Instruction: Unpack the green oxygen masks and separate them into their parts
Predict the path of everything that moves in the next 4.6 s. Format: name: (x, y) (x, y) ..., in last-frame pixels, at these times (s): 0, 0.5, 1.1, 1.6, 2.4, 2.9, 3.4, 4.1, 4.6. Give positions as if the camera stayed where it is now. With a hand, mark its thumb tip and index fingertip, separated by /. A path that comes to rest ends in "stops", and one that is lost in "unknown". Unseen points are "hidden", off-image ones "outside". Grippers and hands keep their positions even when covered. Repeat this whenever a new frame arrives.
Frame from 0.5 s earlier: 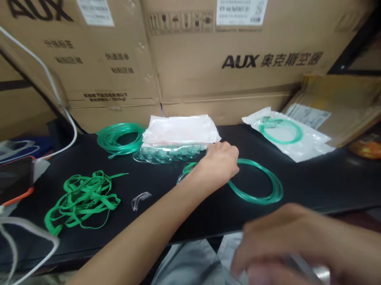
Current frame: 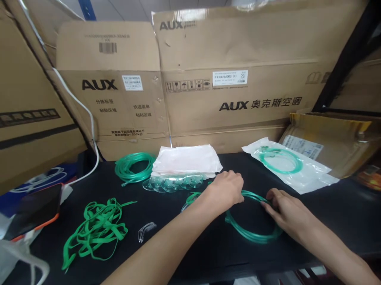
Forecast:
coiled green oxygen tubing: (253, 217) (257, 210) (153, 156) (131, 165) stops
clear green oxygen mask: (190, 203) (190, 203) (190, 203) (190, 203) (211, 204) (219, 202) (253, 179) (267, 173) (256, 178)
green elastic strap: (193, 197) (193, 197) (193, 197) (193, 197) (205, 224) (219, 229) (226, 212) (208, 232) (210, 233)
metal nose clip: hidden hidden (178, 224) (178, 224) (210, 197) (217, 198) (255, 171) (271, 163) (259, 170)
right hand: (261, 202)/(267, 203) (262, 185)/(262, 191) (161, 144)/(158, 148) (161, 166)/(159, 165) (203, 204)/(203, 198) (208, 206)/(207, 204) (242, 176)/(242, 176) (255, 162)/(262, 173) (246, 172)/(252, 181)

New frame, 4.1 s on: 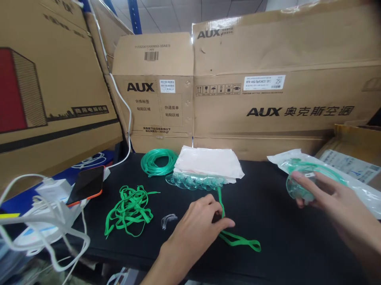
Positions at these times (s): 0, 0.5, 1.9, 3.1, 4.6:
clear green oxygen mask: (301, 187) (287, 189) (229, 199) (230, 206) (236, 211)
green elastic strap: (229, 234) (231, 235) (136, 198) hidden hidden
metal nose clip: (310, 176) (295, 181) (223, 192) (230, 196) (220, 207)
left hand: (233, 220)/(223, 222) (223, 241)/(226, 229) (227, 193)/(229, 206) (231, 200)/(232, 207) (225, 217)/(225, 201)
right hand: (288, 172)/(295, 186) (276, 181)/(281, 192) (231, 198)/(223, 188) (230, 199)/(222, 191) (229, 205)/(228, 203)

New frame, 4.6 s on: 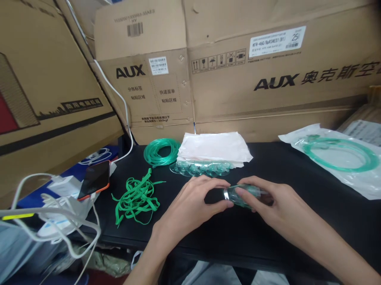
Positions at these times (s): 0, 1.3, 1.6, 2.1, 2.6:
clear green oxygen mask: (244, 196) (246, 192) (244, 164) (240, 159) (237, 160)
metal nose clip: (226, 194) (176, 203) (176, 210) (182, 205) hidden
left hand: (232, 203)/(231, 187) (178, 203)/(184, 197) (178, 193)/(179, 192) (179, 206)/(185, 204) (184, 193)/(188, 185)
right hand: (237, 190)/(235, 188) (245, 194)/(242, 186) (243, 166)/(241, 158) (240, 162)/(239, 152) (238, 163)/(237, 155)

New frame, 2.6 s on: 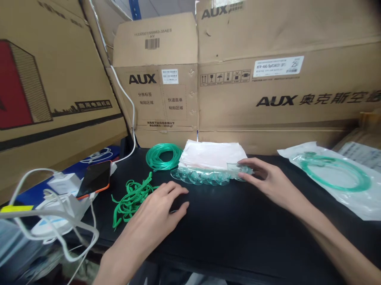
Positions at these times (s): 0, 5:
white and clear packaging pouch: (333, 175) (265, 124)
left hand: (186, 199)/(190, 192) (219, 106)/(216, 116)

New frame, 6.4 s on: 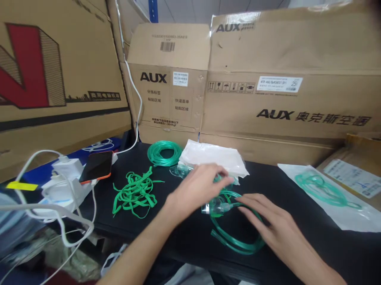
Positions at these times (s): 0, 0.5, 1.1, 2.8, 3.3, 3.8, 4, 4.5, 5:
coiled green oxygen tubing: (238, 223) (244, 242) (244, 244) hidden hidden (238, 208) (199, 157) (162, 149) (165, 150)
clear green oxygen mask: (217, 207) (229, 221) (228, 223) (201, 201) stops
left hand: (234, 178)/(230, 176) (248, 231)/(234, 224) (237, 234)/(230, 227) (275, 258)/(254, 209) (289, 271)/(252, 190) (222, 177)/(220, 188) (185, 145)/(186, 146) (153, 146)/(148, 147) (157, 149)/(152, 149)
right hand: (243, 211)/(235, 204) (240, 224)/(234, 229) (240, 224)/(233, 233) unknown

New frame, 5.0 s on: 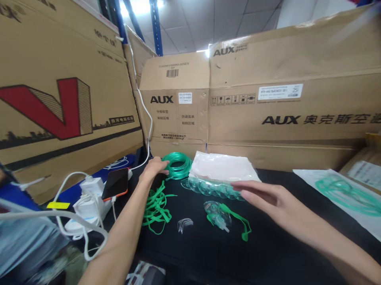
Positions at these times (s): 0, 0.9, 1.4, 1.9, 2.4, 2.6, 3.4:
clear green oxygen mask: (217, 215) (234, 206) (253, 207) (261, 214) (266, 214) (264, 215) (270, 220)
green elastic strap: (239, 220) (239, 214) (249, 216) (247, 216) (246, 212) (252, 211) (253, 215)
left hand: (169, 163)/(164, 163) (240, 211)/(240, 197) (255, 216)/(252, 199) (250, 219)/(248, 225) (264, 232)/(259, 218) (262, 230)/(258, 232) (255, 224)/(252, 228)
right hand: (241, 194)/(230, 185) (237, 232)/(229, 203) (251, 206)/(244, 203) (253, 208)/(255, 212) (257, 206)/(255, 207) (253, 210)/(251, 211) (262, 223)/(258, 222)

